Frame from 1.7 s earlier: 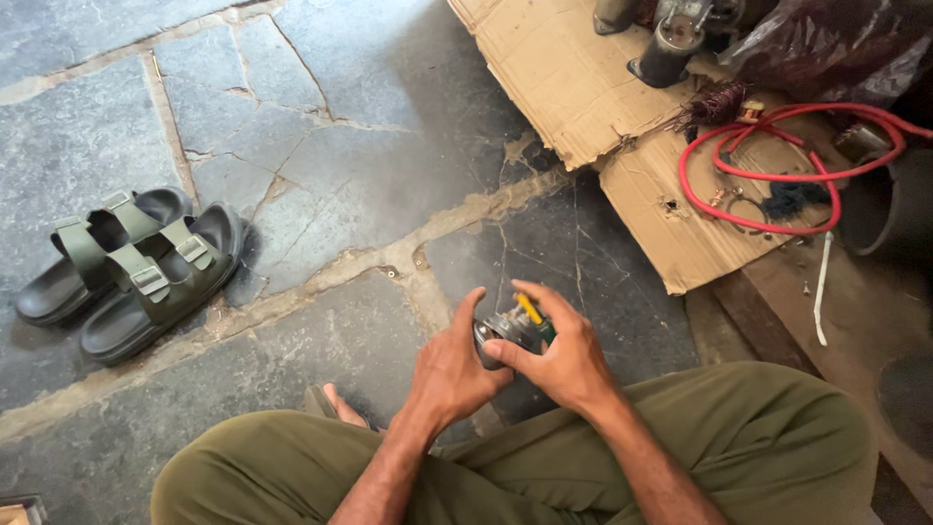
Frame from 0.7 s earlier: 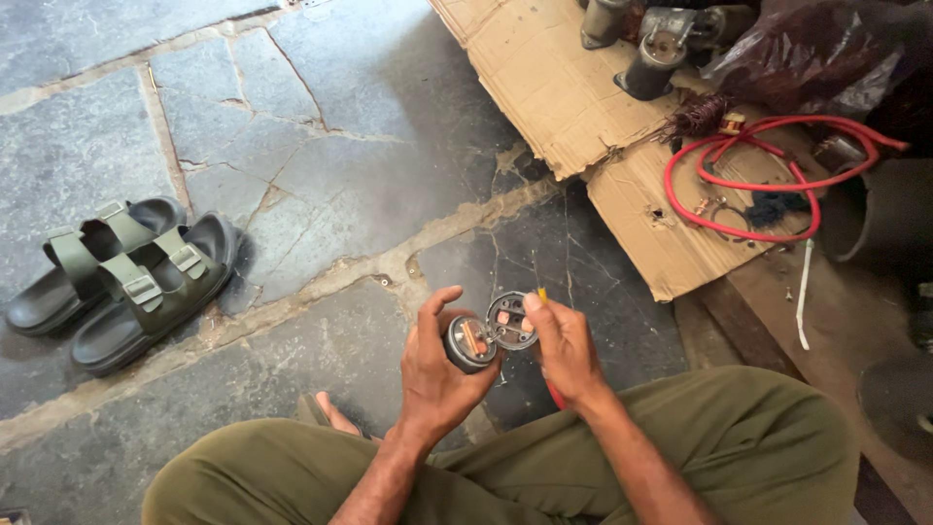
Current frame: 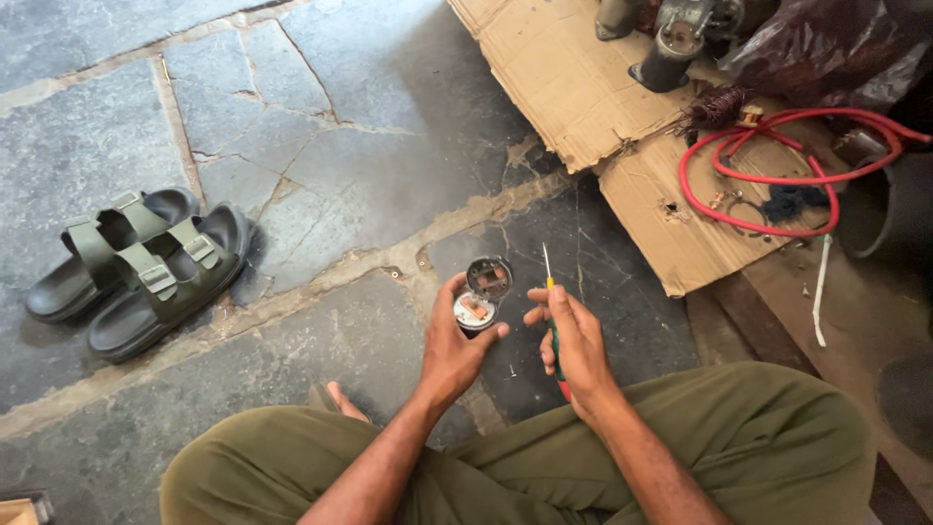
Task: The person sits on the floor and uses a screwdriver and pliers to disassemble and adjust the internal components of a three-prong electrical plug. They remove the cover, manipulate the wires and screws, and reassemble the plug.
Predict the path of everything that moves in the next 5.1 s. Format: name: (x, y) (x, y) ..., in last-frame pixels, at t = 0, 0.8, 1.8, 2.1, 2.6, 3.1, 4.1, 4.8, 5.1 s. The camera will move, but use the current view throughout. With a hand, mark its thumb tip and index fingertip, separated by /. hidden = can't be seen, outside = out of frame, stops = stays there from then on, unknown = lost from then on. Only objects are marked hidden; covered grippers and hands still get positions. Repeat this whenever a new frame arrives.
cylindrical metal housing with white face: (474, 309) (475, 330) stops
round dark cap with copper terminals: (488, 277) (487, 297) stops
green and yellow screwdriver: (553, 321) (530, 333) (514, 329) stops
copper contact plate on spring pin: (475, 308) (477, 319) (497, 316) (505, 315) (496, 315) (483, 325) (511, 339) (499, 391) (493, 397)
left hand: (504, 328)/(466, 273) (446, 384)/(437, 294) (460, 313)/(452, 294) (483, 338)/(484, 296) (479, 329)/(486, 313) (482, 328)/(484, 316) (465, 336)/(451, 330) (479, 344)/(454, 348) (478, 346)/(457, 351)
right hand: (561, 292)/(532, 297) (526, 353)/(540, 322) (507, 310)/(502, 308) (529, 308)/(511, 311) (515, 324)/(507, 306) (493, 347)/(492, 318) (515, 340)/(514, 323) (511, 384)/(510, 377) (500, 375)/(518, 340)

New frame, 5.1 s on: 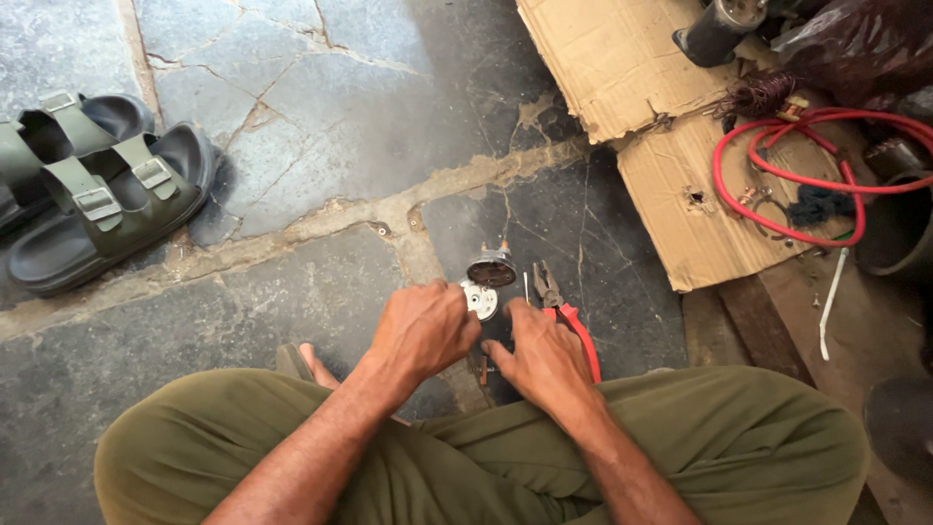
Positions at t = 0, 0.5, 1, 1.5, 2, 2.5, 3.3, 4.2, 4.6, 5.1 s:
cylindrical metal housing with white face: (478, 300) (477, 298) (475, 297) (472, 294) (471, 290) (473, 298) (472, 282) (473, 289) (465, 279) (475, 285)
round dark cap with copper terminals: (491, 270) (493, 270) (494, 272) (499, 278) (505, 284) (508, 297) (524, 291) (524, 299) (516, 287) (518, 303)
left hand: (471, 315)/(446, 317) (466, 319)/(447, 311) (464, 308)/(441, 303) (460, 296)/(443, 295) (464, 327)/(453, 241) (466, 325)/(469, 273) (470, 278)/(479, 239) (463, 270)/(487, 245) (467, 276)/(478, 237) (462, 279)/(486, 241)
right hand: (490, 347)/(512, 313) (481, 343)/(498, 294) (484, 354)/(502, 294) (483, 361)/(502, 299) (533, 318)/(552, 275) (495, 328)/(517, 263) (510, 300)/(540, 255) (561, 274)/(493, 322) (488, 316)/(526, 269) (543, 277)/(508, 303)

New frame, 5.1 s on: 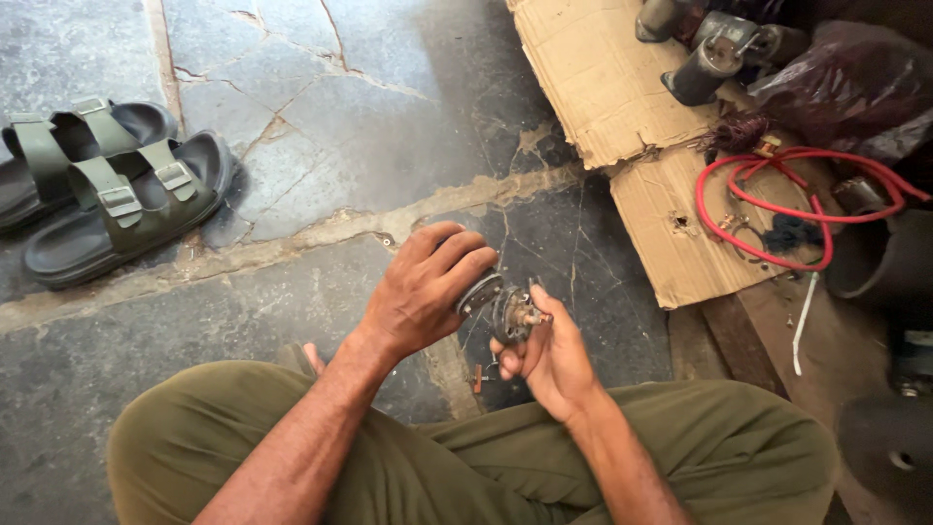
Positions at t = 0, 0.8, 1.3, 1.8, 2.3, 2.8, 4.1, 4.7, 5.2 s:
cylindrical metal housing with white face: (478, 293) (470, 289) (477, 294) (504, 369) (507, 375) (482, 330) (459, 313) stops
round dark cap with copper terminals: (515, 315) (512, 300) (520, 305) (536, 351) (539, 348) (540, 310) (471, 275) stops
green and yellow screwdriver: (530, 333) (530, 333) (530, 333) (530, 333) (530, 333) (530, 333) (538, 318) (523, 329) (516, 304)
left hand: (465, 288)/(489, 252) (483, 318)/(478, 274) (493, 330)/(486, 296) (504, 419)/(504, 376) (504, 415)/(506, 358) (486, 363)/(488, 308) (473, 302)/(485, 277) (480, 329)/(503, 302) (487, 311)/(498, 266)
right hand: (539, 289)/(506, 313) (503, 337)/(516, 274) (515, 320)/(524, 279) (557, 295)/(524, 323) (537, 281)/(514, 337) (572, 269)/(529, 274) (515, 350)/(526, 325) (524, 356)/(510, 339) (515, 317)/(519, 295)

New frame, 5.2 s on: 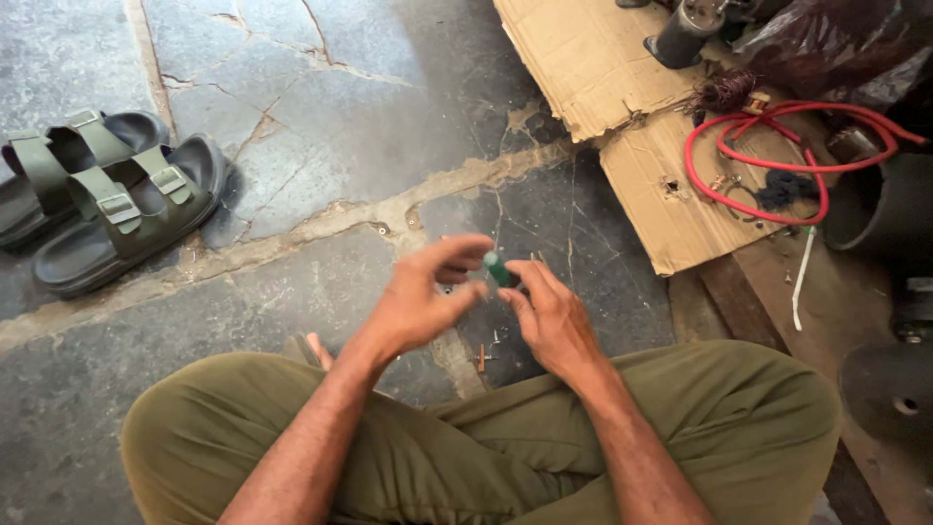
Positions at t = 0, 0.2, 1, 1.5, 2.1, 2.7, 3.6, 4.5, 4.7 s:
green and yellow screwdriver: (497, 273) (497, 266) (448, 224) (457, 239) (453, 241) stops
red-handled pliers: (535, 260) (535, 260) (535, 260) (535, 260) (535, 260) (535, 260) (535, 260) (535, 260) (513, 286)
left hand: (480, 287)/(487, 242) (498, 284)/(503, 255) (452, 250)/(459, 220) (462, 256)/(463, 240) (461, 259)/(458, 246) stops
right hand: (509, 293)/(511, 271) (502, 292)/(507, 262) (530, 331)/(561, 287) stops

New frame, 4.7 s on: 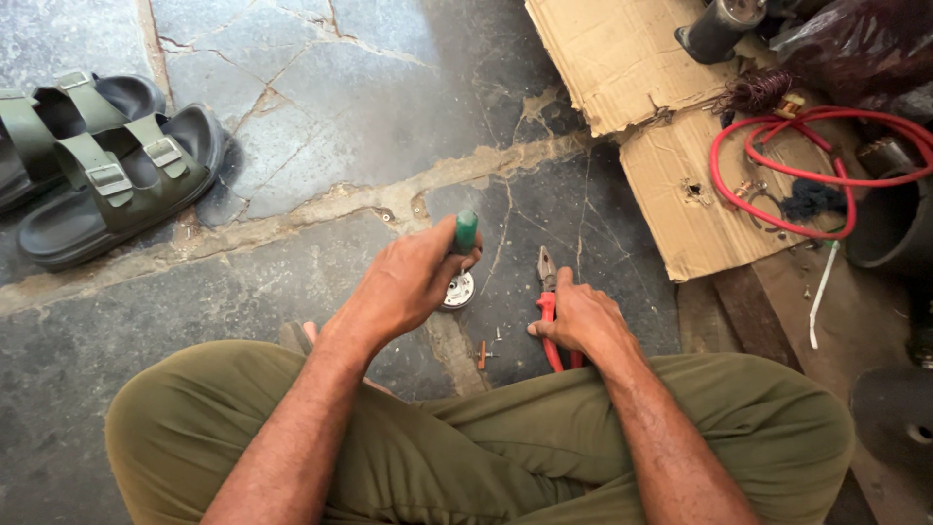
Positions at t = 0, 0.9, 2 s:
green and yellow screwdriver: (464, 236) (473, 248) (477, 252)
red-handled pliers: (550, 300) (550, 286) (538, 275)
right hand: (534, 331)/(567, 290) (534, 296)/(562, 262) (559, 330)/(553, 254)

